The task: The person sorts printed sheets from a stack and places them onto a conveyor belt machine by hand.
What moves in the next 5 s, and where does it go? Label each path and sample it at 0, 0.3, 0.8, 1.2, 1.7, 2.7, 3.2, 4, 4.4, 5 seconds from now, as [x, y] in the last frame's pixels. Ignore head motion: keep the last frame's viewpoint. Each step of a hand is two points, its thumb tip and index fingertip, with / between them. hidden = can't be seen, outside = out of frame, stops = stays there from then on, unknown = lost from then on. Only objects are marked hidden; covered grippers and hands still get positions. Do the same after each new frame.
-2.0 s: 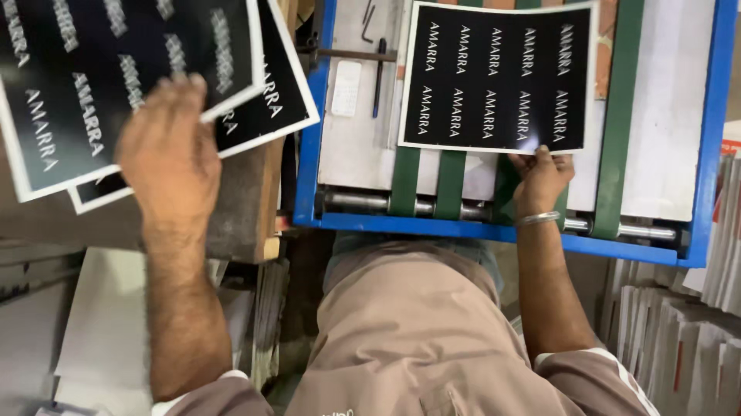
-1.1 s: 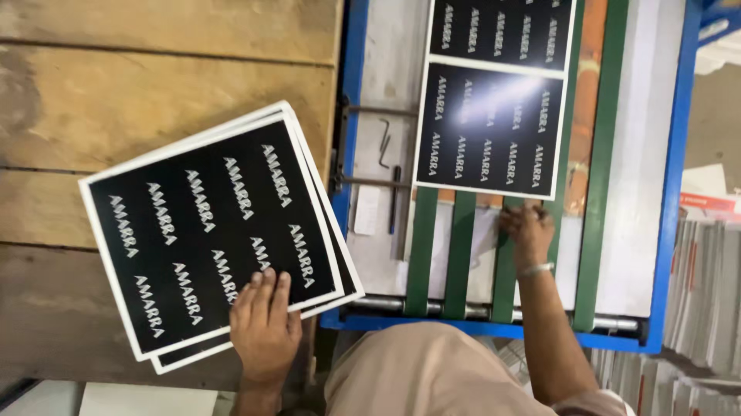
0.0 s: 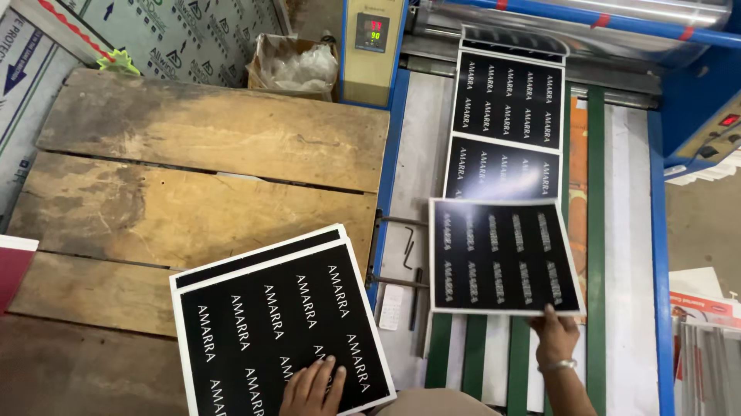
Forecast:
black AMARRA printed sheet: [504, 257] [498, 298] [492, 262] [496, 227] [499, 142] [499, 142] [499, 142] hidden hidden hidden
black AMARRA printed sheet: [278, 335] [300, 331] [341, 328] [316, 334] [305, 328] [499, 252] [495, 227] [504, 194] [504, 194] hidden
black AMARRA printed sheet: hidden hidden hidden hidden hidden [280, 313] [293, 314] [298, 328] [417, 284] [505, 245]
black AMARRA printed sheet: hidden hidden hidden hidden hidden hidden hidden hidden [292, 351] [319, 360]
left hand: [360, 405]/[341, 368] [344, 397]/[334, 366] [329, 409]/[335, 377] outside/[320, 380] [357, 394]/[340, 352] [335, 360]/[336, 345] [345, 374]/[343, 350] [338, 396]/[340, 363] [443, 380]/[430, 342] [356, 395]/[362, 366]
right hand: [547, 305]/[543, 307] [538, 343]/[535, 344] [529, 316]/[527, 316] [524, 278]/[522, 278] [460, 354]/[443, 340] [536, 297]/[533, 298] [529, 275]/[528, 274] [504, 275]/[497, 272] [479, 325]/[476, 317] [538, 282]/[538, 277]

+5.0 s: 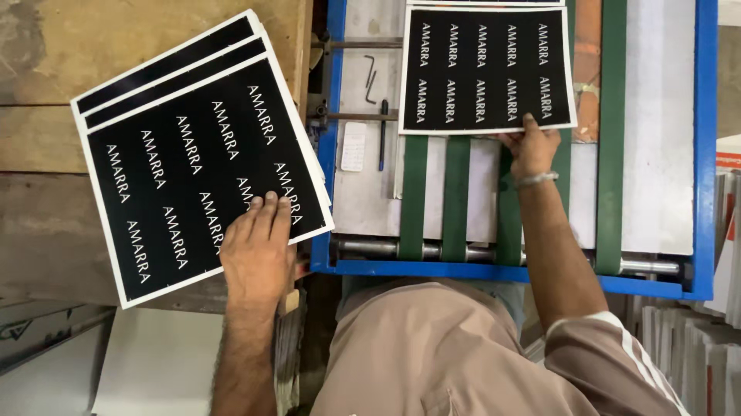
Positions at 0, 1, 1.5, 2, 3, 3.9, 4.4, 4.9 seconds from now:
black AMARRA printed sheet: [486, 69] [477, 99] hidden hidden hidden hidden hidden hidden
black AMARRA printed sheet: [206, 179] [287, 190] [482, 138] [487, 89] [490, 139] hidden hidden hidden
black AMARRA printed sheet: hidden [135, 226] [185, 205] [189, 204] [324, 196] [483, 105] [477, 104] [477, 104]
black AMARRA printed sheet: hidden hidden hidden hidden [133, 233] [186, 219] [184, 220] [375, 211]
left hand: [281, 231]/[283, 198] [374, 242]/[366, 206] [283, 225]/[272, 205] [291, 222]/[263, 211] [392, 264]/[386, 226] [276, 241]/[279, 230] [253, 246]/[248, 224] [376, 246]/[358, 210]
right hand: [528, 116]/[528, 112] [412, 229]/[398, 217] [540, 183]/[544, 183] [534, 126]/[530, 124] [418, 236]/[407, 223] [524, 149]/[518, 147] [489, 179]/[480, 175] [480, 191]/[473, 189]

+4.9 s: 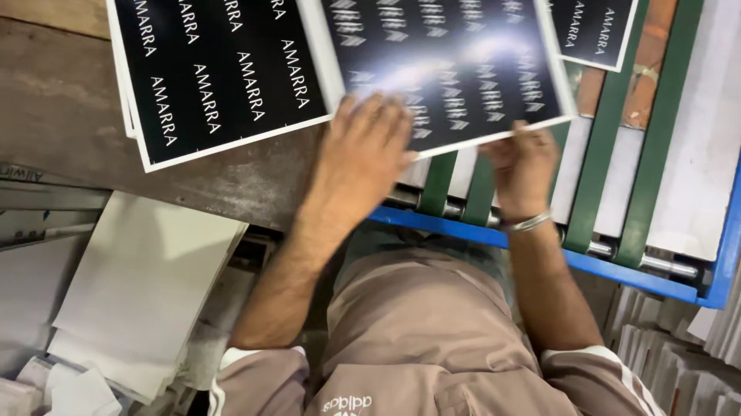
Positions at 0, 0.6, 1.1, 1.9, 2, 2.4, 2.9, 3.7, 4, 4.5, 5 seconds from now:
black AMARRA printed sheet: [440, 64] [524, 81] [524, 47] [532, 9] [554, 7] [554, 7] hidden hidden hidden hidden hidden
black AMARRA printed sheet: [220, 69] [231, 76] [232, 79] [226, 68] [223, 63] [401, 53] [527, 68] [538, 5] [538, 5] [538, 5] hidden
black AMARRA printed sheet: hidden hidden hidden hidden hidden [181, 85] [223, 76] [222, 68] [354, 73] [515, 95] [517, 58]
black AMARRA printed sheet: hidden hidden hidden hidden hidden hidden hidden hidden [163, 82] [208, 76] [214, 80]
left hand: [409, 157]/[397, 114] [309, 132]/[314, 112] [313, 136]/[316, 112] [298, 146]/[302, 110] [292, 143]/[299, 107] [423, 169]/[424, 127] [309, 131]/[312, 109] [305, 127]/[306, 97] [414, 173]/[403, 127] [293, 127]/[297, 100] [302, 141]/[303, 118]
right hand: [518, 125]/[510, 123] [561, 155]/[558, 155] [549, 109]/[537, 110] [510, 66]/[539, 43] [515, 61]/[549, 37] [492, 130]/[484, 130] [573, 143]/[571, 141] [513, 135]/[501, 130] [472, 146]/[463, 144] [567, 168]/[565, 170] [565, 125]/[559, 126]

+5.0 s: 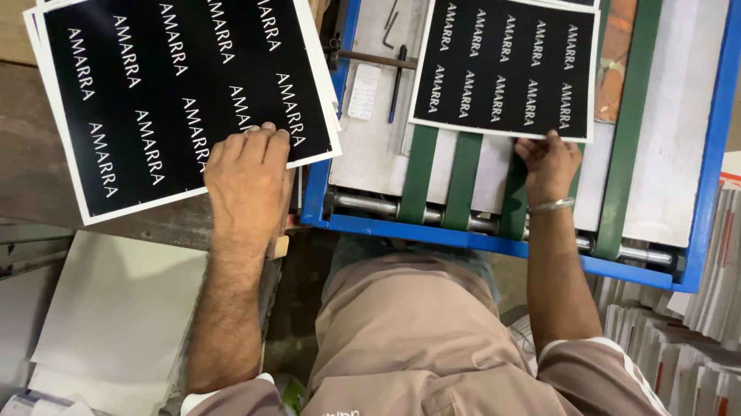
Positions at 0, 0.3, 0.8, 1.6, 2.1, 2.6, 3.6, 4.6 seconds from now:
black AMARRA printed sheet: [506, 66] [509, 51] [506, 31] [506, 31] hidden hidden hidden hidden
black AMARRA printed sheet: [185, 98] [178, 98] [296, 97] [499, 103] [502, 64] [510, 36] [510, 36] hidden
black AMARRA printed sheet: hidden hidden [101, 112] [176, 98] [183, 97] [169, 95] [496, 109] [522, 51]
black AMARRA printed sheet: hidden hidden hidden hidden hidden hidden [171, 103] [204, 100]
left hand: [284, 154]/[284, 132] [290, 161]/[284, 129] [384, 175]/[386, 139] [283, 133]/[287, 116] [303, 153]/[286, 119] [255, 126]/[254, 90] [282, 130]/[274, 109] [295, 129]/[289, 84]
right hand: [554, 130]/[548, 132] [555, 121]/[541, 121] [442, 170]/[427, 158] [559, 174]/[561, 168] [553, 123]/[547, 119] [511, 144]/[498, 140] [549, 177]/[551, 171] [506, 145]/[497, 135]

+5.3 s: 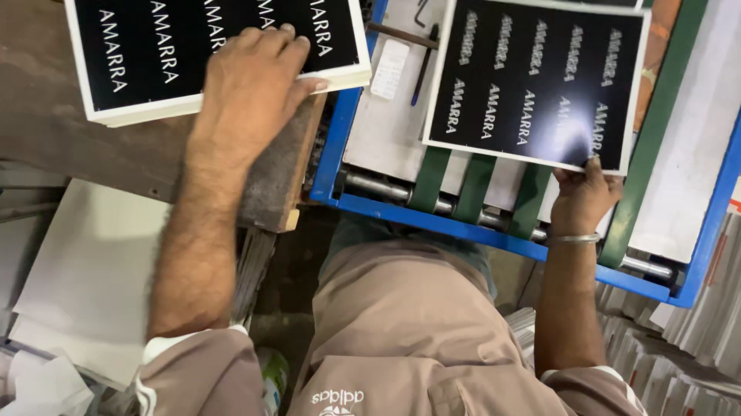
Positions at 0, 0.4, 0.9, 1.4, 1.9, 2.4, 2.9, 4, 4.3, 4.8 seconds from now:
black AMARRA printed sheet: [536, 83] [518, 112] [531, 62] [539, 47] [539, 47] [539, 47] hidden hidden hidden hidden
black AMARRA printed sheet: [220, 46] [217, 50] [213, 52] [270, 56] [492, 81] [514, 113] [526, 69] [562, 33] hidden hidden
black AMARRA printed sheet: hidden hidden hidden [101, 60] [101, 60] [219, 51] [221, 51] [374, 58] [524, 69] [525, 83]
black AMARRA printed sheet: hidden hidden hidden hidden hidden hidden hidden [158, 66] [158, 66] [211, 58]
left hand: [317, 84]/[298, 37] [308, 86]/[292, 67] [315, 115]/[307, 84] [347, 115]/[350, 87] [364, 120]/[344, 69] [317, 91]/[321, 71] [322, 122]/[321, 80] [432, 174]/[436, 124] [343, 132]/[338, 85] [317, 119]/[310, 75]
right hand: [592, 155]/[592, 156] [567, 186]/[565, 182] [571, 127]/[560, 124] [503, 152]/[489, 141] [562, 150]/[558, 144] [557, 191]/[555, 187] [567, 136]/[561, 131] [475, 151]/[468, 145] [582, 144]/[585, 143] [571, 157]/[569, 153]

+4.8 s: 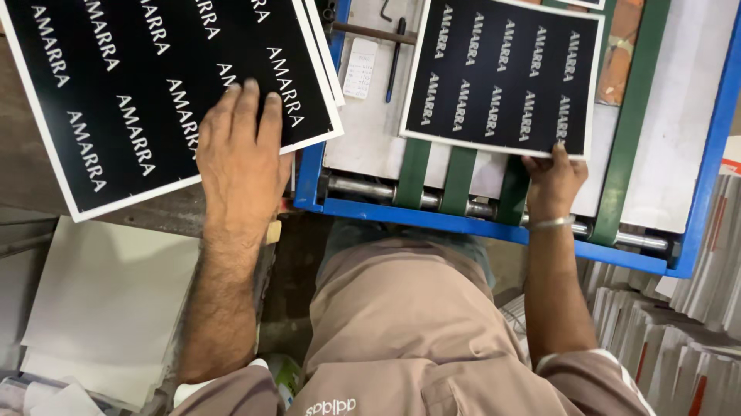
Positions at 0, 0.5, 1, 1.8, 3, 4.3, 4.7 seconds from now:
black AMARRA printed sheet: [504, 77] [508, 50] [518, 27] [518, 27] hidden hidden hidden
black AMARRA printed sheet: [168, 92] [170, 97] [295, 90] [505, 96] [512, 35] hidden hidden
black AMARRA printed sheet: hidden hidden [92, 92] [186, 78] [229, 74] [507, 60] [512, 46]
black AMARRA printed sheet: hidden hidden hidden hidden [53, 101] [182, 83] [177, 77]
left hand: [289, 139]/[276, 97] [277, 136]/[272, 96] [392, 169]/[386, 109] [286, 114]/[287, 87] [321, 117]/[318, 90] [282, 135]/[285, 100] [268, 138]/[272, 90]
right hand: [559, 144]/[558, 140] [562, 115]/[546, 115] [444, 154]/[434, 141] [561, 170]/[560, 174] [476, 148]/[460, 134] [552, 121]/[550, 113] [532, 122]/[518, 120]

